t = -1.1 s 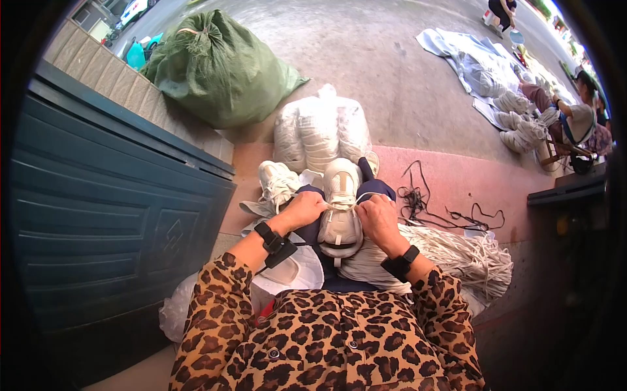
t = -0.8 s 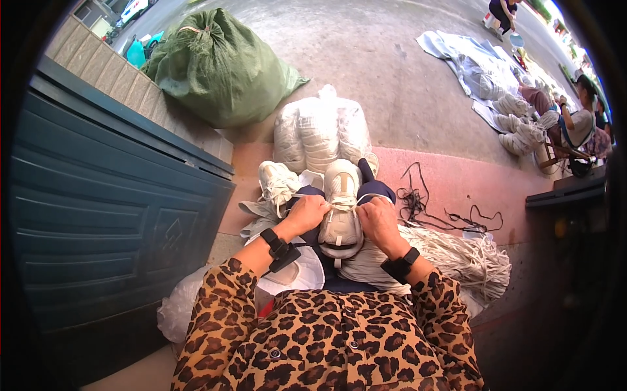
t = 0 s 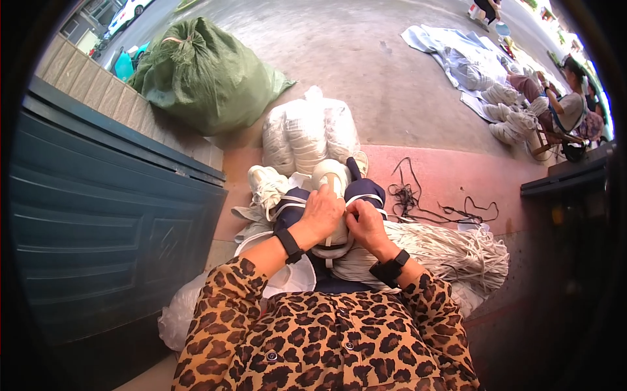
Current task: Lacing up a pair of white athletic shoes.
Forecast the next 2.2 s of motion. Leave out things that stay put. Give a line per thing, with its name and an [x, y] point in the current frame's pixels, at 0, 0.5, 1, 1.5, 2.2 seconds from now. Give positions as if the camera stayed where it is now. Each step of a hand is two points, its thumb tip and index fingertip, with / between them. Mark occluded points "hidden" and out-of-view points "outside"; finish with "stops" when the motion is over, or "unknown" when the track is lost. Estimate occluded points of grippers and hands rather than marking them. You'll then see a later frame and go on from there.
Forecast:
white shoelace: [350, 201] [341, 186] [390, 208] [337, 209] [318, 204]
left hand: [338, 211]/[336, 206] [337, 187]/[333, 184] [329, 193]/[324, 191] [319, 204]/[315, 200] [299, 204]/[299, 201]
right hand: [352, 214]/[353, 210] [346, 214]/[342, 209] [594, 166]/[592, 164] [332, 239]/[337, 235] [326, 217]/[327, 213]

